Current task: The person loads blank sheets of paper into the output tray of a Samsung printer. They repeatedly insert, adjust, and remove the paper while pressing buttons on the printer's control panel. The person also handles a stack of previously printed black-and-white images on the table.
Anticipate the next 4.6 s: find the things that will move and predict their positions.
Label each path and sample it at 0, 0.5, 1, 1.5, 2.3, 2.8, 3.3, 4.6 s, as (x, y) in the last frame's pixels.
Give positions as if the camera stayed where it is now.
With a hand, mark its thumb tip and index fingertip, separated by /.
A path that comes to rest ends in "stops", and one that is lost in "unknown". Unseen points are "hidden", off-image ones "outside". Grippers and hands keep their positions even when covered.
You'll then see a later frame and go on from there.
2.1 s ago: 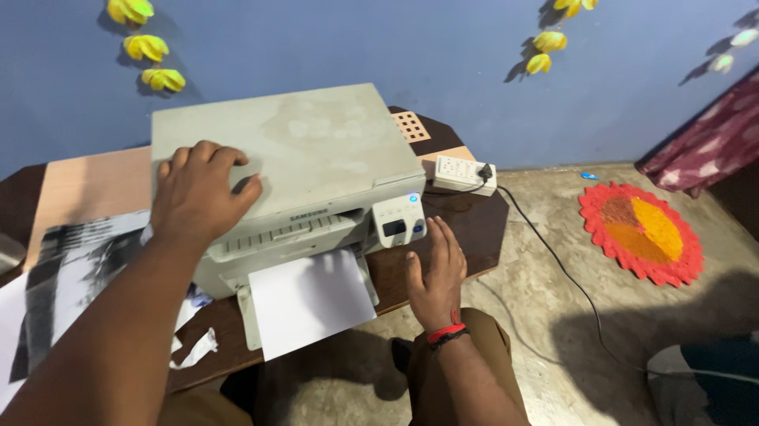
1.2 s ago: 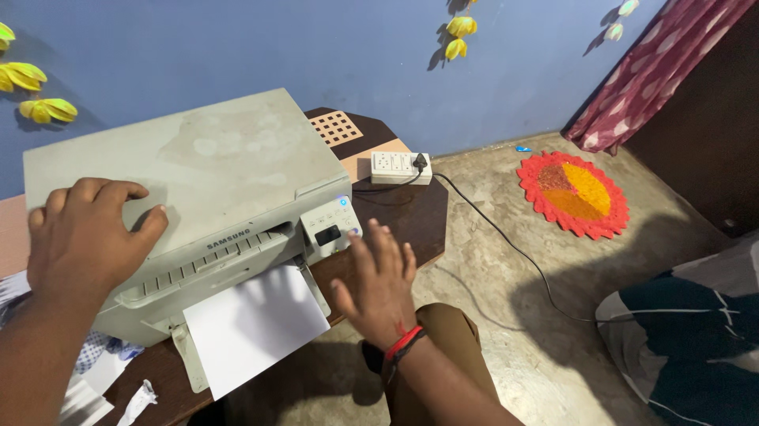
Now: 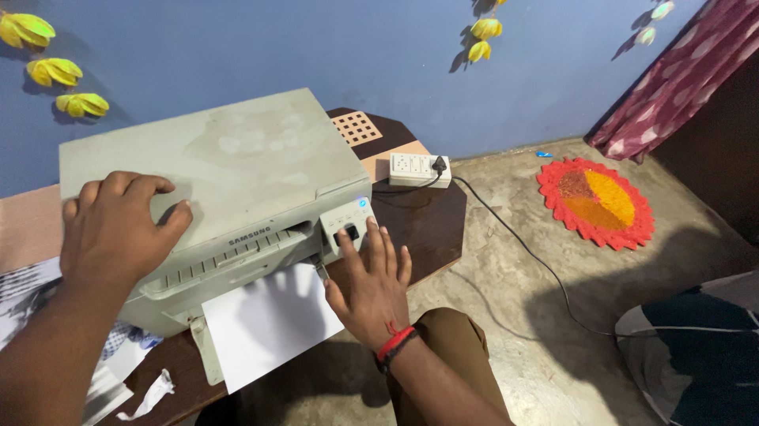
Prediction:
right hand: (331, 286)/(345, 233) (335, 287)/(354, 235) (348, 283)/(371, 234) (350, 284)/(368, 237) (347, 284)/(370, 237) (265, 260)/(273, 194) (361, 272)/(387, 224) (354, 278)/(367, 238)

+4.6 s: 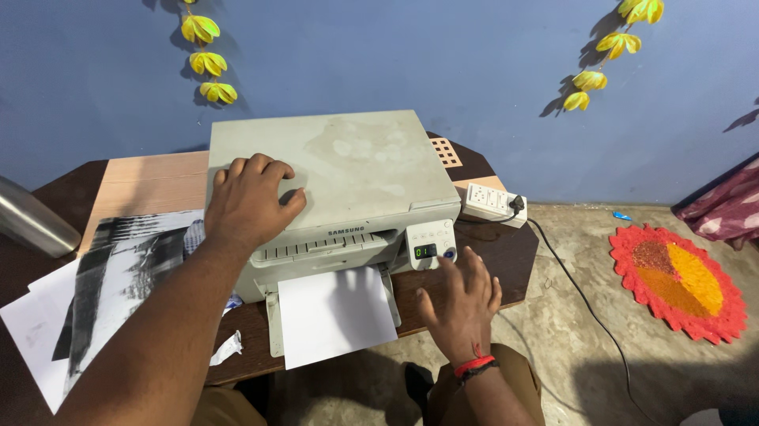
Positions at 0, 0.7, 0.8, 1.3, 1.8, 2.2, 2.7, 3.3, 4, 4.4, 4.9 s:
right hand: (422, 293)/(443, 258) (420, 292)/(443, 255) (419, 292)/(442, 256) (420, 290)/(443, 255) (430, 286)/(457, 254) (432, 285)/(460, 254) (433, 285)/(462, 254) (422, 293)/(446, 256) (421, 290)/(445, 260) (407, 263)/(431, 226) (421, 286)/(447, 254)

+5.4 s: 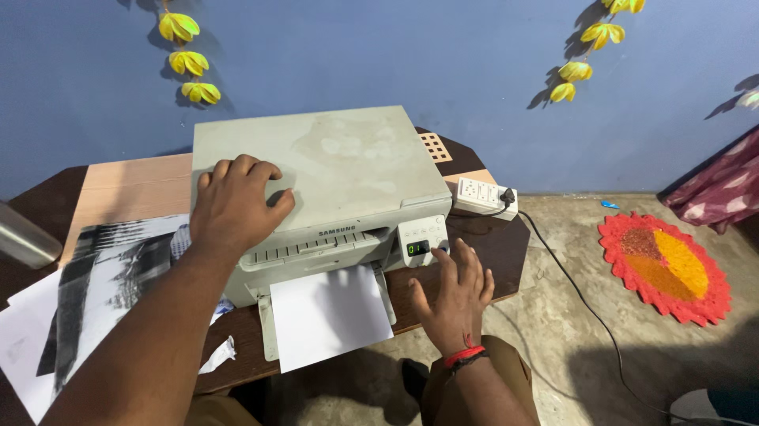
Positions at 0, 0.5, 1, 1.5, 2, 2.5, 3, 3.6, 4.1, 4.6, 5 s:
right hand: (414, 284)/(438, 251) (416, 283)/(441, 249) (415, 281)/(441, 249) (405, 285)/(426, 252) (362, 333)/(368, 293) (336, 353)/(332, 317) (333, 354)/(333, 317) (419, 283)/(432, 257) (430, 276)/(445, 251) (388, 320)/(392, 285) (345, 331)/(345, 290)

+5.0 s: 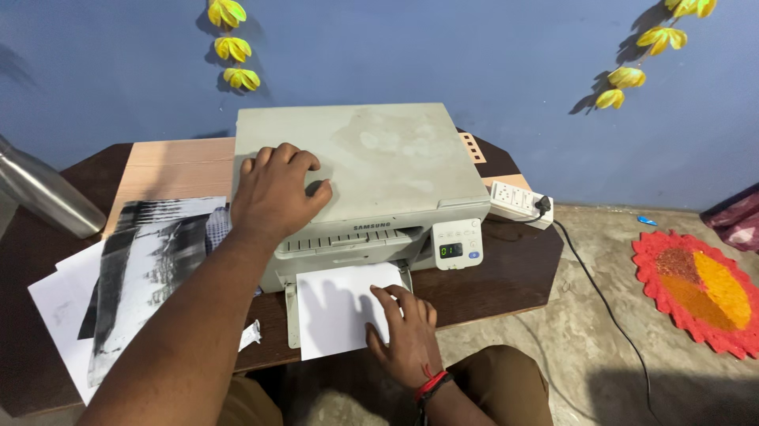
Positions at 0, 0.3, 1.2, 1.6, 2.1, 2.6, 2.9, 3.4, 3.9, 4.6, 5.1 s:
right hand: (371, 328)/(375, 287) (385, 316)/(400, 274) (369, 354)/(373, 307) (371, 345)/(371, 311) (371, 345)/(370, 314) (372, 347)/(372, 313) (374, 347)/(372, 313) (372, 346)/(371, 312) (485, 277)/(494, 264) (479, 255)/(480, 249) (410, 247)/(436, 207)

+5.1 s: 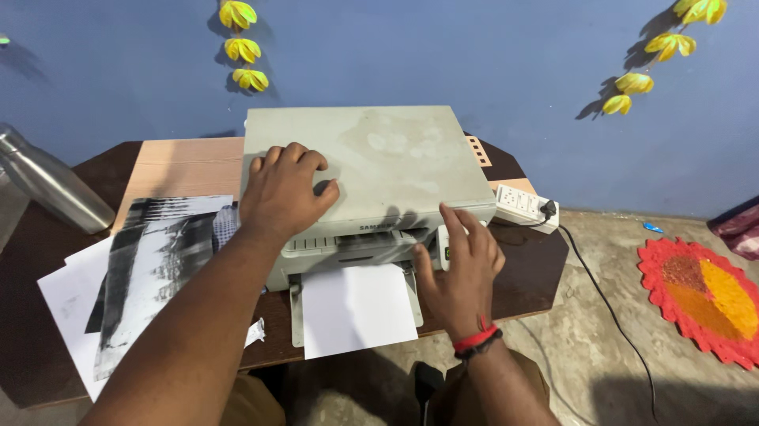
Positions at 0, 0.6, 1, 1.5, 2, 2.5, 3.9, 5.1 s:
blank white sheet of paper: (357, 310) (357, 310) (357, 310) (360, 309) (358, 312) (359, 313) (358, 328) (345, 320)
left hand: (332, 186)/(320, 166) (334, 186)/(323, 170) (344, 231)/(328, 201) (346, 314)/(318, 296) (352, 382)/(327, 340) (355, 400)/(334, 347) (353, 396)/(322, 347) (350, 407)/(313, 353)
right hand: (419, 249)/(445, 209) (450, 285)/(470, 246) (434, 326)/(454, 283) (420, 308)/(429, 277) (398, 365)/(403, 325) (405, 368)/(406, 328) (408, 371)/(414, 327) (412, 373)/(423, 324)

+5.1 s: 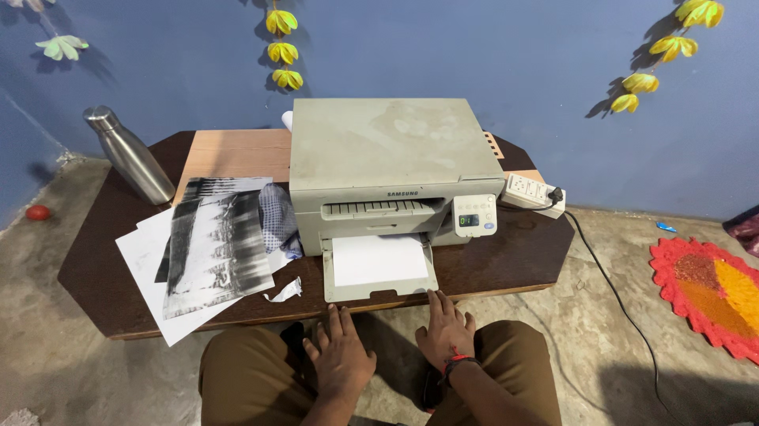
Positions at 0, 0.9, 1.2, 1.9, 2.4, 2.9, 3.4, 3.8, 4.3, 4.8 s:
blank white sheet of paper: (378, 260) (378, 260) (378, 260) (378, 260) (378, 260) (378, 260) (378, 260) (383, 244) (389, 261) (404, 235)
left hand: (371, 355)/(339, 309) (389, 319)/(360, 279) (382, 344)/(361, 297) (381, 352)/(361, 299) (382, 350)/(362, 299) (384, 350)/(363, 299) (354, 275)/(338, 267) (343, 267)/(342, 265) (323, 296)/(327, 281) (358, 239)/(351, 229)
right hand: (425, 331)/(435, 290) (402, 310)/(414, 269) (411, 330)/(417, 289) (412, 332)/(416, 292) (412, 334)/(416, 293) (412, 334)/(416, 293) (433, 275)/(440, 258) (440, 261)/(438, 253) (459, 280)/(468, 261) (508, 214)/(487, 196)

